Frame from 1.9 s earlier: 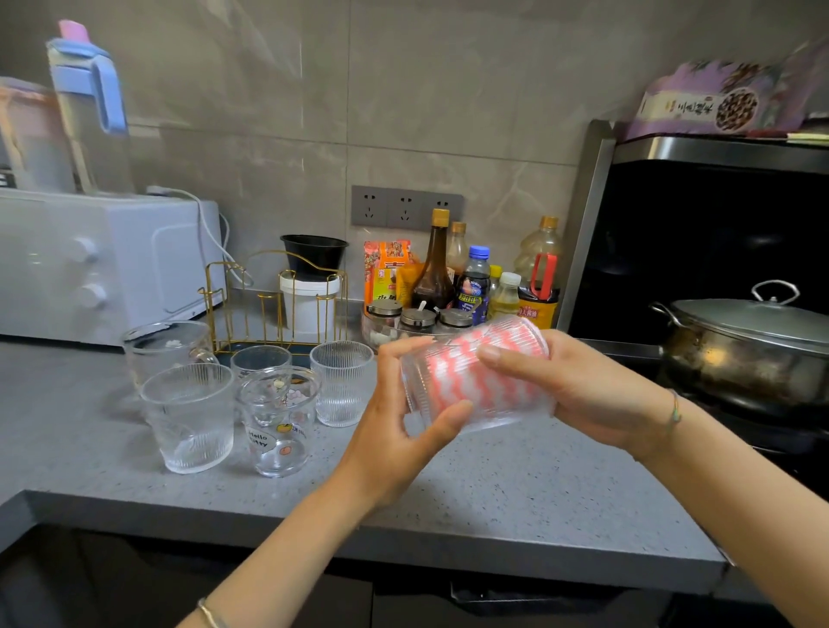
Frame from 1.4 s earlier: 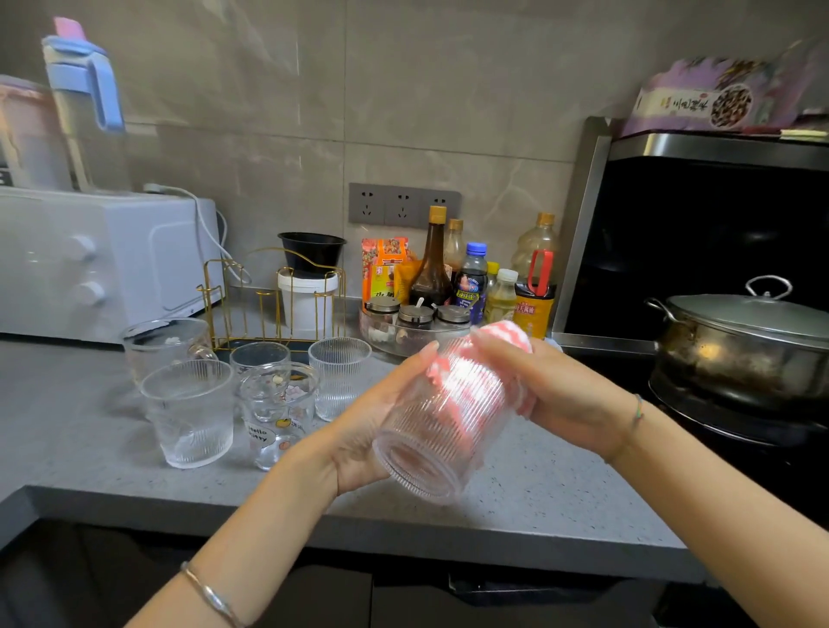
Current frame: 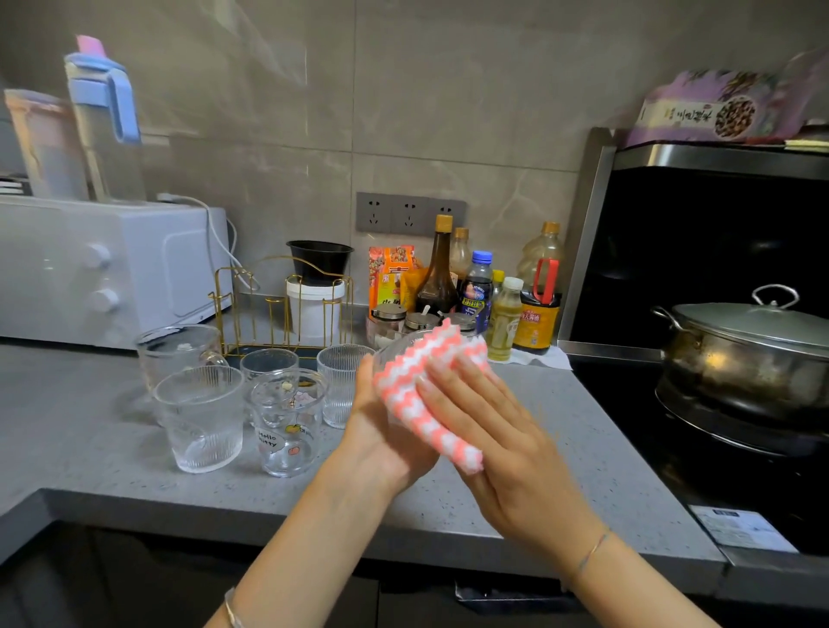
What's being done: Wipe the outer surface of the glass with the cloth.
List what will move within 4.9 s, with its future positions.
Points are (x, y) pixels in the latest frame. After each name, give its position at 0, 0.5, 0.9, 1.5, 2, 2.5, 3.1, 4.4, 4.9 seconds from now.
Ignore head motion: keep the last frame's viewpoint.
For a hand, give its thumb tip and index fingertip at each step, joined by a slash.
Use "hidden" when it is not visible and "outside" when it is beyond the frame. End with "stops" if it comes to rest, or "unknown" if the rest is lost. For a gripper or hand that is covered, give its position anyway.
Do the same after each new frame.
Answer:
ribbed clear glass: (408, 379) (435, 396) (426, 403) (445, 417) (464, 378) (475, 375) (456, 363) (464, 358) (461, 351)
pink and white striped cloth: (425, 386) (446, 373) (538, 344) (476, 375) (485, 335) (518, 341) (504, 333) (494, 320) (505, 324)
left hand: (399, 354)/(456, 364) (410, 363)/(463, 372) (415, 358)/(425, 354) (454, 360)/(469, 373) (510, 424)/(467, 363) (488, 405)/(500, 375) (446, 374)/(497, 367) (509, 382)/(470, 313) (456, 349)/(491, 338)
right hand: (449, 427)/(424, 370) (467, 399)/(438, 352) (559, 291)/(528, 319) (441, 344)/(452, 372) (456, 304)/(469, 338) (511, 289)/(487, 327) (503, 285)/(475, 317) (466, 284)/(476, 319) (495, 264)/(487, 303)

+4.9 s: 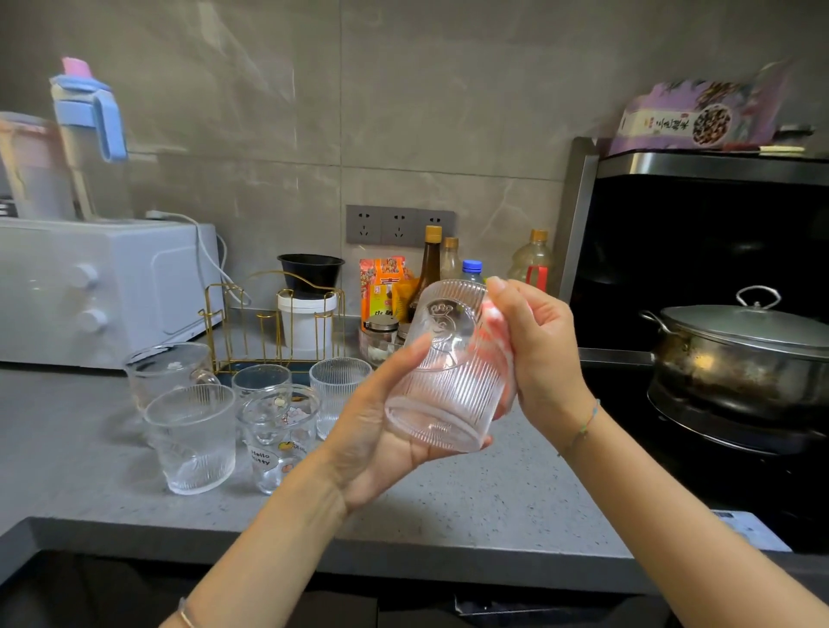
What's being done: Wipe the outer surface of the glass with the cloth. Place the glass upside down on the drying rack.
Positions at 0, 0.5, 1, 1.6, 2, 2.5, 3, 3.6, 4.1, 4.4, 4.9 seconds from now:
ribbed clear glass: (451, 365) (455, 360) (457, 348) (448, 352) (451, 360) (434, 362) (420, 376) (422, 418) (420, 364) (356, 293) (257, 239)
pink and white striped cloth: (494, 337) (493, 319) (500, 310) (500, 318) (483, 316) (478, 339) (509, 354) (489, 474) (493, 466) stops
left hand: (444, 365)/(481, 350) (479, 374)/(474, 334) (468, 360)/(462, 326) (419, 332)/(485, 344) (479, 375)/(461, 337) (428, 350)/(460, 344) (398, 344)/(442, 369) (410, 375)/(435, 420) (401, 327)/(454, 375) (308, 285)/(361, 328) (193, 321)/(186, 314)
right hand: (481, 278)/(475, 316) (465, 278)/(474, 319) (471, 266)/(475, 303) (484, 271)/(470, 310) (461, 279)/(463, 311) (479, 267)/(460, 336) (521, 298)/(493, 323) (488, 439)/(486, 433) (401, 384)/(425, 311) (351, 292)/(371, 235) (253, 222)/(263, 194)

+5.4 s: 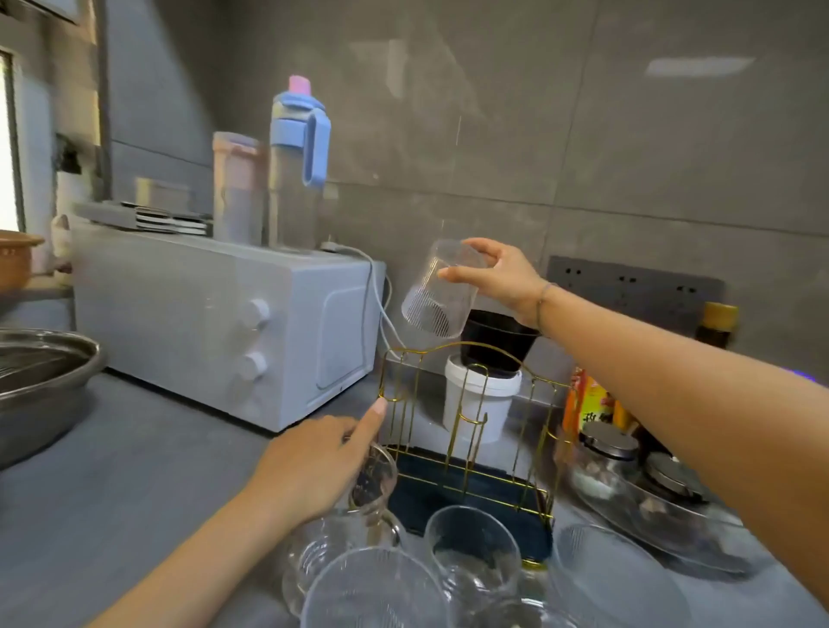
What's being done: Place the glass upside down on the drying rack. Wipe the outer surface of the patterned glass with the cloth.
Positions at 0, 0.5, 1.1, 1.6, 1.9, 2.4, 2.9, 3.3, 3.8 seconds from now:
ribbed clear glass: (443, 289) (415, 360) (407, 391) stops
Hello Kitty patterned glass: (525, 615) (525, 615) (525, 615) (525, 615) (525, 615) (525, 615) (525, 615) (525, 615) outside
left hand: (385, 398)/(369, 435) (382, 406)/(381, 427) (396, 402)/(387, 435) (397, 402)/(388, 428) (397, 403)/(388, 433) (402, 394)/(394, 420) outside/(588, 596) outside/(465, 597) outside/(511, 599)
right hand: (441, 274)/(460, 246) (414, 343)/(416, 318) (416, 374)/(402, 353) (417, 376)/(402, 354) (414, 365)/(399, 344) (451, 330)/(438, 305) (643, 610)/(569, 519) outside/(599, 597) outside

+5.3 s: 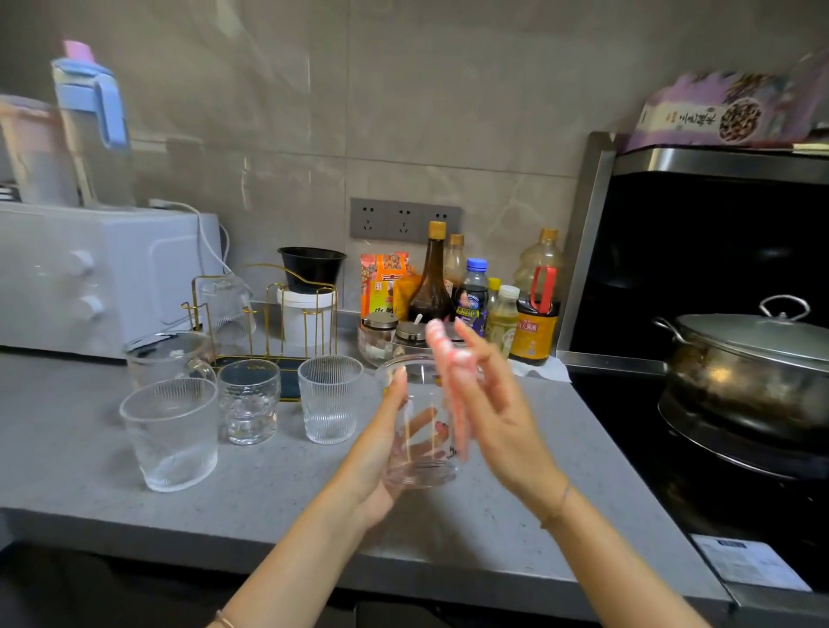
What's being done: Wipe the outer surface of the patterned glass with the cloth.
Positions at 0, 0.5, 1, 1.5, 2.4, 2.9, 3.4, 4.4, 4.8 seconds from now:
pink and white striped cloth: (452, 379) (398, 359) (403, 395) (424, 355) (418, 381) (441, 343) (397, 407) (405, 426) (435, 378)
Hello Kitty patterned glass: (424, 421) (393, 389) (405, 365) (408, 380) (408, 380) (416, 387) (393, 375) (408, 374) (423, 379)
left hand: (409, 369)/(425, 385) (365, 336)/(410, 345) (380, 317)/(440, 338) (383, 321)/(427, 323) (372, 322)/(435, 338) (371, 330)/(436, 342) (361, 325)/(421, 337) (371, 325)/(431, 342) (384, 333)/(443, 338)
right hand: (451, 367)/(437, 345) (396, 378)/(377, 321) (401, 412)/(367, 366) (415, 363)/(389, 313) (397, 396)/(371, 348) (426, 333)/(389, 309) (379, 415)/(353, 373) (387, 429)/(359, 379) (419, 372)/(383, 339)

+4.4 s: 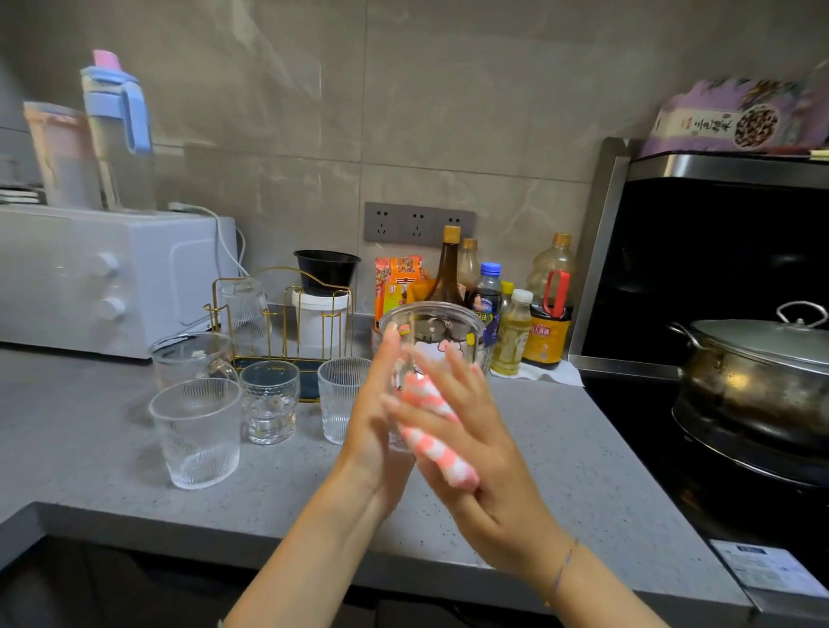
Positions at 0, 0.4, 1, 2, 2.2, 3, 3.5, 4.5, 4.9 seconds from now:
pink and white striped cloth: (434, 427) (464, 381) (452, 420) (432, 434) (433, 430) (426, 427) (475, 369) (483, 361) (460, 399)
Hello Kitty patterned glass: (429, 377) (445, 382) (449, 387) (440, 380) (445, 377) (425, 373) (439, 399) (448, 408) (450, 393)
left hand: (399, 328)/(455, 345) (412, 337)/(468, 341) (432, 350)/(484, 361) (416, 341)/(469, 369) (413, 351)/(464, 348) (400, 335)/(460, 354) (433, 355)/(472, 363) (424, 354)/(484, 375) (418, 347)/(478, 362)
right hand: (419, 430)/(389, 381) (450, 375)/(412, 342) (439, 422)/(412, 369) (421, 432)/(385, 386) (423, 425)/(385, 387) (410, 432)/(389, 379) (462, 348)/(433, 308) (464, 345)/(438, 307) (444, 391)/(408, 352)

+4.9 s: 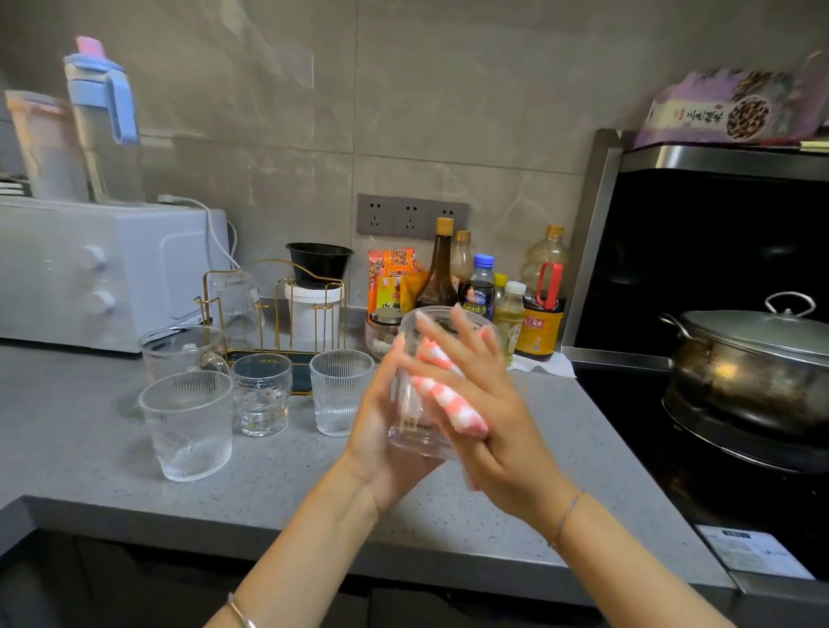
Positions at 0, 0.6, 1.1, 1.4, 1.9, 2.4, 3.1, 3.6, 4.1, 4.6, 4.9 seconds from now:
pink and white striped cloth: (449, 388) (459, 373) (426, 407) (424, 415) (469, 350) (456, 419) (455, 346) (452, 422) (445, 401) (460, 387) (451, 380)
Hello Kitty patterned glass: (440, 383) (435, 392) (429, 369) (439, 366) (439, 389) (429, 379) (437, 398) (449, 425) (445, 401) (445, 390) (433, 383)
left hand: (409, 337)/(469, 352) (421, 345)/(474, 367) (408, 340)/(468, 354) (403, 340)/(459, 361) (406, 342)/(466, 365) (442, 372)/(454, 369) (426, 364)/(454, 380) (440, 362)/(476, 407) (404, 349)/(427, 364) (410, 359)/(417, 358) (397, 352)/(396, 351)
right hand: (434, 380)/(398, 342) (443, 352)/(414, 317) (416, 398)/(379, 362) (409, 408)/(376, 372) (450, 339)/(424, 300) (431, 379)/(390, 356) (427, 297)/(433, 347) (460, 439)/(434, 421) (438, 451)/(413, 408) (429, 406)/(429, 373) (430, 416)/(423, 377)

